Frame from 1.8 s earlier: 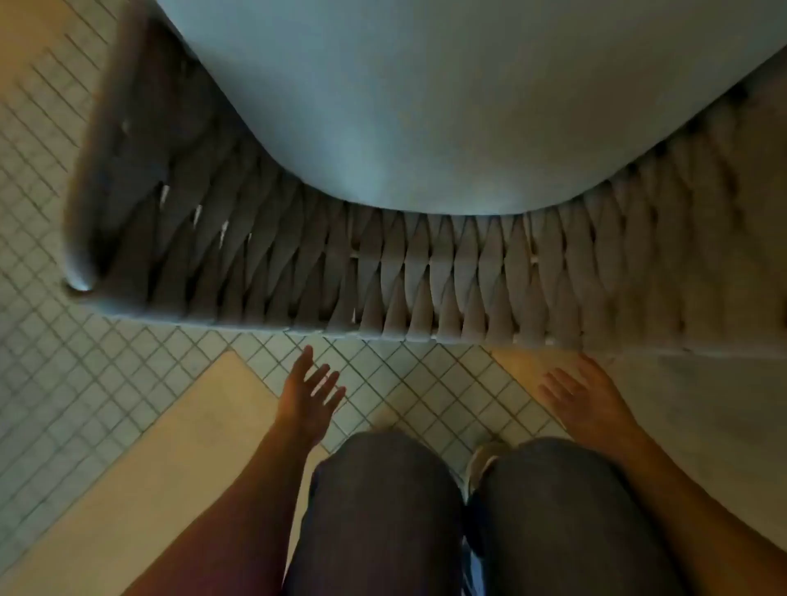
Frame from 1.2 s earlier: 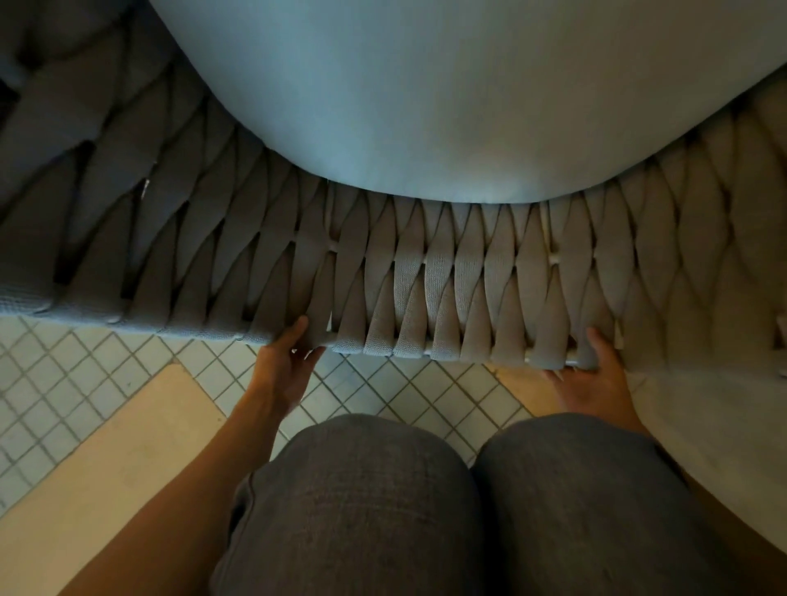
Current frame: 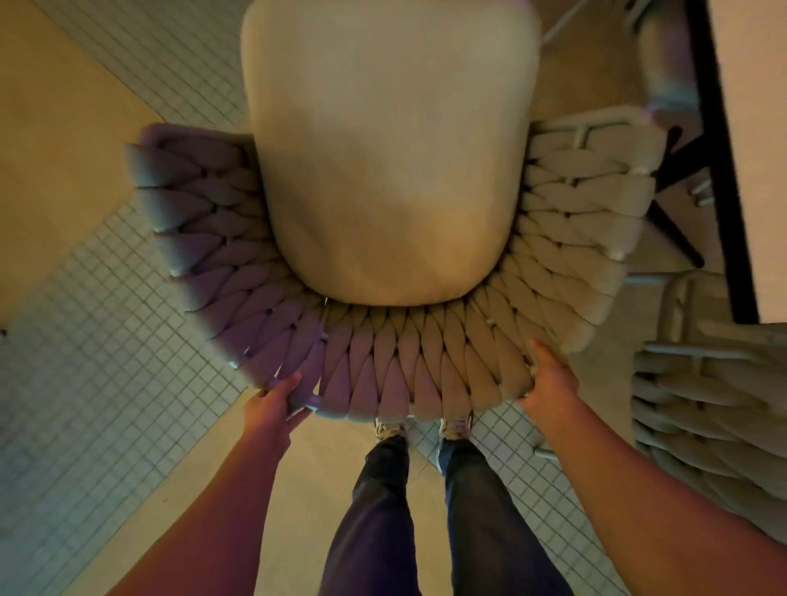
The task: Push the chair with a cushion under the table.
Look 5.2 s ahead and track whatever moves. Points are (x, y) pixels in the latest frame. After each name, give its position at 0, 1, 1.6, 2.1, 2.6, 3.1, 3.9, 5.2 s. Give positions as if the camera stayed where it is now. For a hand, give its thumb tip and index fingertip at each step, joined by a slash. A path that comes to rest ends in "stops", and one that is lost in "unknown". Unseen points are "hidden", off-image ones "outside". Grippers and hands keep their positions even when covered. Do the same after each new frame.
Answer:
woven chair with seat cushion: (393, 234) (384, 194) (381, 180) (376, 139) (347, 108) (377, 56) (420, 32) (452, 30)
left hand: (302, 377)/(292, 373) (281, 276)/(271, 301) (219, 178)/(197, 183) (213, 154)/(192, 163) (229, 52)/(211, 50) outside outside outside
right hand: (527, 340)/(532, 352) (526, 241)/(537, 264) (574, 165)/(612, 141) (568, 150)/(602, 131) (542, 211)/(584, 213) (524, 219)/(562, 231) (464, 239)/(495, 272) (463, 240)/(504, 270)

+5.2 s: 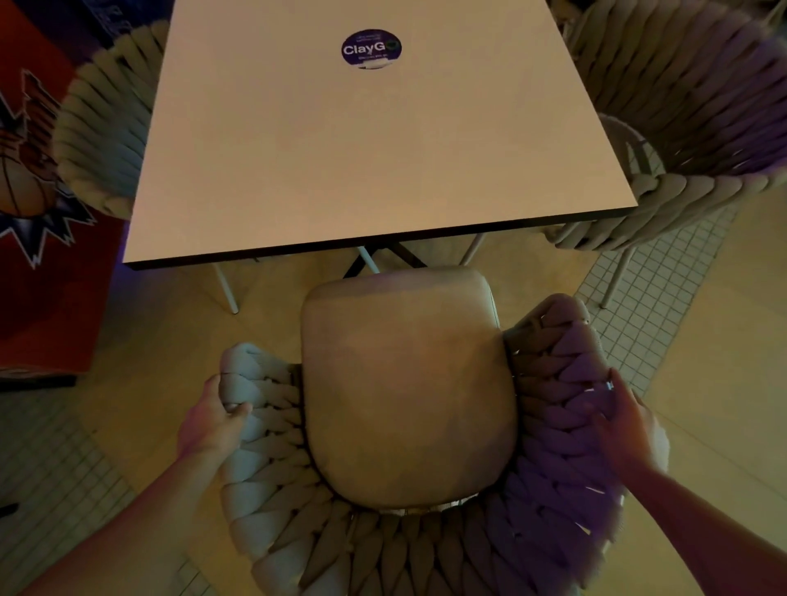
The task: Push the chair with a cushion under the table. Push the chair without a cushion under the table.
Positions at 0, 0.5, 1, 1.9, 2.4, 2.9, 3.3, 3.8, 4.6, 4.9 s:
woven chair with seat cushion: (412, 430) (404, 409) (402, 407) (401, 409) (409, 417) (524, 339) stops
left hand: (250, 403)/(223, 378) (245, 379)/(222, 358) (246, 381)/(222, 358) (245, 385)/(220, 363) (316, 388)/(290, 365) (717, 448)/(670, 412) outside outside (784, 90)/(774, 94) outside/(774, 68)
right hand: (586, 407)/(609, 370) (571, 383)/(594, 348) (571, 386)/(595, 351) (575, 392)/(597, 355) (589, 397)/(613, 372) outside outside outside outside outside

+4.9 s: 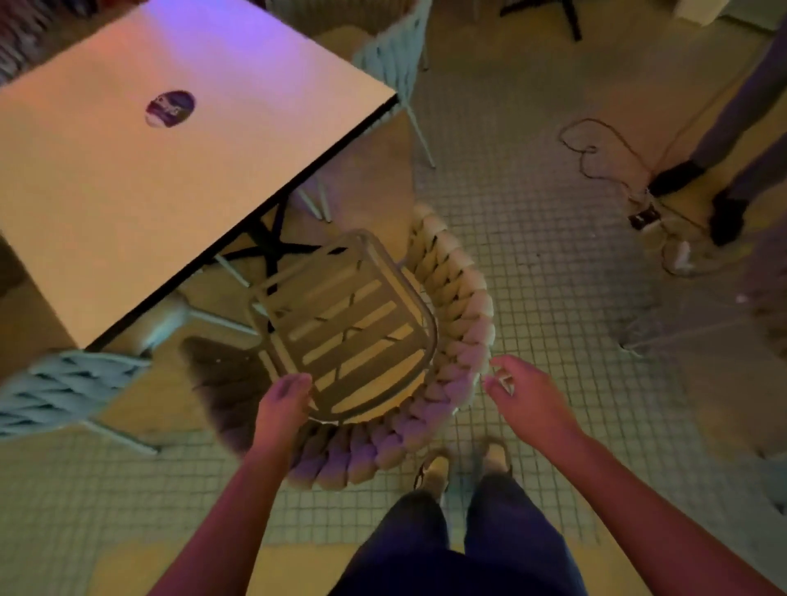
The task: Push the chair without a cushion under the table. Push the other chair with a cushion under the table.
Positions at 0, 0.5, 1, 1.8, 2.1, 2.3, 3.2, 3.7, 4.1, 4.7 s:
woven chair with bare slatted seat: (354, 350) (364, 347) (363, 347) (377, 312) (376, 311) (375, 311) (372, 318) (372, 316) (402, 26) (402, 26)
left hand: (309, 378)/(313, 378) (283, 439)/(274, 449) (292, 458)/(291, 461) (347, 418)/(346, 423) (346, 410)/(345, 417) (344, 416)/(340, 420) (346, 424)/(342, 436) (316, 405)/(296, 437) (356, 264)/(342, 277) (446, 95)/(448, 102)
right hand: (484, 376)/(486, 362) (481, 304)/(505, 289) (469, 335)/(477, 326) (476, 267)/(483, 258) (477, 269)/(478, 260) (473, 268)/(482, 256) (476, 270)/(486, 259) (475, 259)/(483, 254) (479, 193)/(488, 195) (564, 45)/(558, 55)

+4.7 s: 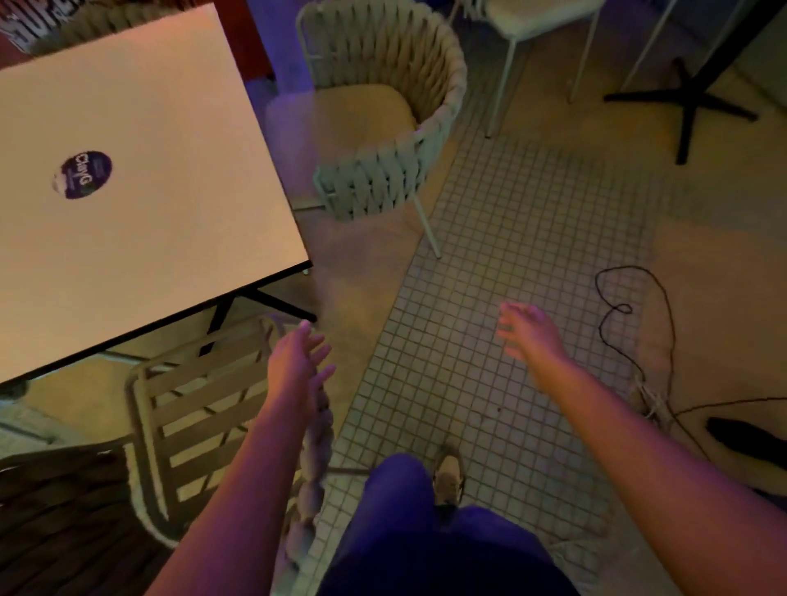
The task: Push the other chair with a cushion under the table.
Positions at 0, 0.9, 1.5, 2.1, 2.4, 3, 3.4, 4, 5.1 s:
woven chair with seat cushion: (363, 123) (363, 123) (372, 104) (371, 116) (373, 128) (391, 136) (389, 150) stops
left hand: (309, 326)/(316, 327) (416, 89)/(405, 101) (405, 108)/(394, 144) (412, 130)/(417, 166) (414, 144)/(420, 156) (450, 135)/(452, 150) (451, 148)/(453, 166) (450, 144)/(451, 163) (455, 145)/(454, 158)
right hand: (502, 304)/(497, 306) (511, 47)/(513, 51) (448, 3)/(443, 7) (387, 9)/outside (371, 18)/(364, 14) (383, 26)/(372, 24) (370, 40)/(357, 38) (361, 43)/(349, 43) (361, 38)/(348, 39)

